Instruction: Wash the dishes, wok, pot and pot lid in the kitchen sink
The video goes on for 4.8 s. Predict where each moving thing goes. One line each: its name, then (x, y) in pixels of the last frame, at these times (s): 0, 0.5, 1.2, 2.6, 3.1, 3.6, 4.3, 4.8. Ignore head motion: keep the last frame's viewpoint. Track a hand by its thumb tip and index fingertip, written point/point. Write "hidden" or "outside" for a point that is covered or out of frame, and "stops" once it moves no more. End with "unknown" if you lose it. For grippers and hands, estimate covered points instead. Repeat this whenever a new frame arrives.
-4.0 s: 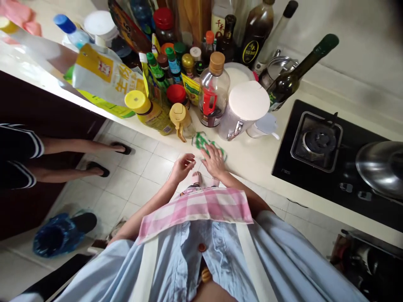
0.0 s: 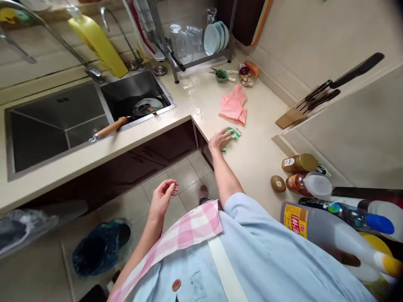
green and white striped cloth: (230, 136) (228, 98) (261, 135) (251, 101) (224, 95) (203, 81) (232, 108) (210, 101)
pink rubber gloves: (234, 106) (234, 106) (236, 107) (183, 85) (162, 86) (144, 96) (135, 93) (123, 93)
left hand: (177, 184)/(176, 183) (178, 126)/(179, 128) (237, 121)/(245, 109) (185, 60)/(184, 67) (161, 58)/(164, 70) (133, 73)/(134, 79) (126, 66)/(128, 67) unknown
right hand: (222, 134)/(224, 129) (246, 109)/(247, 105) (249, 134)/(256, 132) (245, 102)/(246, 97) (225, 94)/(226, 91) (199, 80)/(198, 77) (231, 107)/(239, 99) (204, 103)/(207, 101)

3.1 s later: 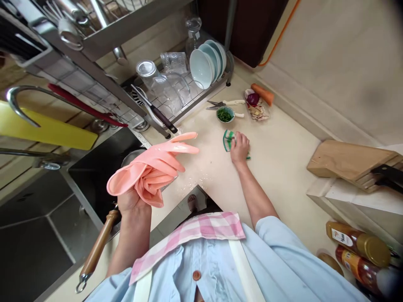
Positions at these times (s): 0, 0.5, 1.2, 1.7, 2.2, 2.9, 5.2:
green and white striped cloth: (232, 141) (199, 124) (255, 180) (217, 155) (154, 158) (148, 151) hidden
pink rubber gloves: (151, 170) (129, 196) (114, 197) (97, 206) (79, 215) (95, 217) (148, 178)
left hand: (141, 163)/(149, 166) (104, 195)/(108, 198) (89, 197)/(92, 191) unknown
right hand: (233, 140)/(233, 134) (195, 126)/(192, 120) (253, 179)/(262, 167) (209, 159)/(212, 152) (158, 146)/(159, 146) (149, 152)/(146, 150) (158, 185)/(157, 189)

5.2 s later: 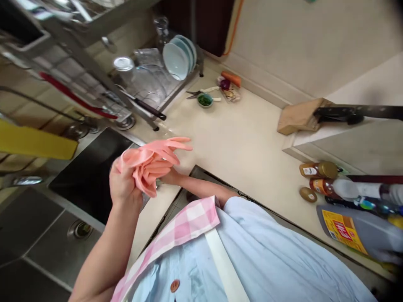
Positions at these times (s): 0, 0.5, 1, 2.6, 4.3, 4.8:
green and white striped cloth: hidden (261, 158) (164, 159) outside (72, 212) (90, 198)
pink rubber gloves: (151, 163) (194, 122) (192, 124) stops
left hand: (143, 159)/(132, 160) (206, 134)/(198, 123) (134, 217)/(135, 217) outside (58, 200)/(51, 206) (83, 183)/(84, 185)
right hand: (164, 165)/(164, 166) (254, 163)/(254, 156) (169, 166)/(162, 166) outside (48, 219)/(70, 213) (87, 208)/(91, 206)

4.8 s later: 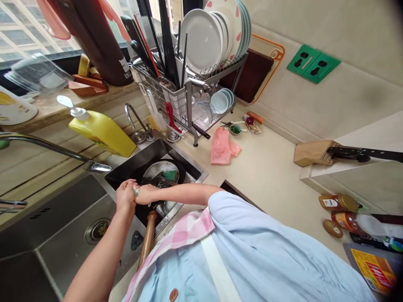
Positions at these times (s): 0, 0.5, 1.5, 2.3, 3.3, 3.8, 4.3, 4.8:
green and white striped cloth: (136, 192) (131, 180) (215, 161) (185, 143) (187, 140) (181, 140) (198, 157) (201, 152)
left hand: (137, 178)/(135, 180) (117, 176)/(128, 183) (189, 170)/(186, 158) (169, 199)/(170, 200) (149, 222)/(151, 221) (159, 216)/(162, 217) (164, 206)/(167, 206) (173, 199)/(175, 199)
right hand: (132, 201)/(134, 200) (125, 192)/(131, 184) (222, 157)/(211, 157) (179, 154)/(174, 149) (182, 143)/(179, 139) (173, 148)/(170, 142) (194, 167)/(189, 162) (196, 157)/(195, 150)

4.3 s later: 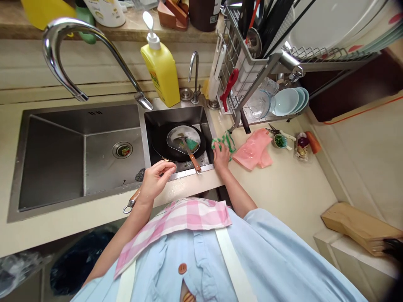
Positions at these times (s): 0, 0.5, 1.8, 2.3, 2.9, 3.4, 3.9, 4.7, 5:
green and white striped cloth: (224, 144) (230, 142) hidden hidden hidden hidden (271, 183) stops
shallow white dish: hidden hidden (13, 245) (40, 223) outside (131, 147) (160, 139) (152, 140) (161, 138)
green and yellow sponge: (191, 144) (191, 144) (191, 144) (191, 144) (193, 140) (194, 136) (151, 144) (188, 133) (160, 127)
left hand: (174, 169)/(175, 170) (184, 167)/(185, 168) (52, 251)/(64, 251) (42, 239)/(30, 243) (33, 253)/outside (122, 167)/(106, 156) (156, 150)/(144, 142) (146, 147)/(134, 139) (150, 139)/(144, 137)
right hand: (216, 151)/(214, 144) (222, 143)/(226, 136) (206, 166)/(201, 155) (193, 146)/(194, 143) (187, 148)/(188, 142) (196, 139)/(198, 135) (154, 148)/(154, 146) (188, 134)/(189, 133) (160, 128)/(159, 124)

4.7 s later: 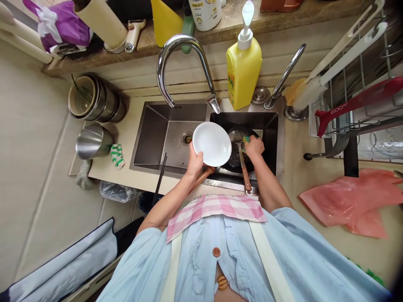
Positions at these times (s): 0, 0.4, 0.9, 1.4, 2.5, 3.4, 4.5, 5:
shallow white dish: (212, 144) (220, 145) (211, 140) (209, 141) (209, 140) (202, 145) (207, 133) (199, 139)
green and yellow sponge: (247, 139) (221, 130) (232, 147) hidden hidden hidden (232, 136) (224, 146)
left hand: (205, 150)/(198, 140) (210, 145)/(205, 140) (199, 139)/(195, 134) (199, 140)/(195, 136) (194, 140)/(192, 135) (200, 161)/(196, 159) (211, 149)/(207, 145) (197, 140)/(193, 133)
right hand: (247, 141)/(247, 139) (221, 132)/(222, 126) (235, 148)/(233, 147) unknown

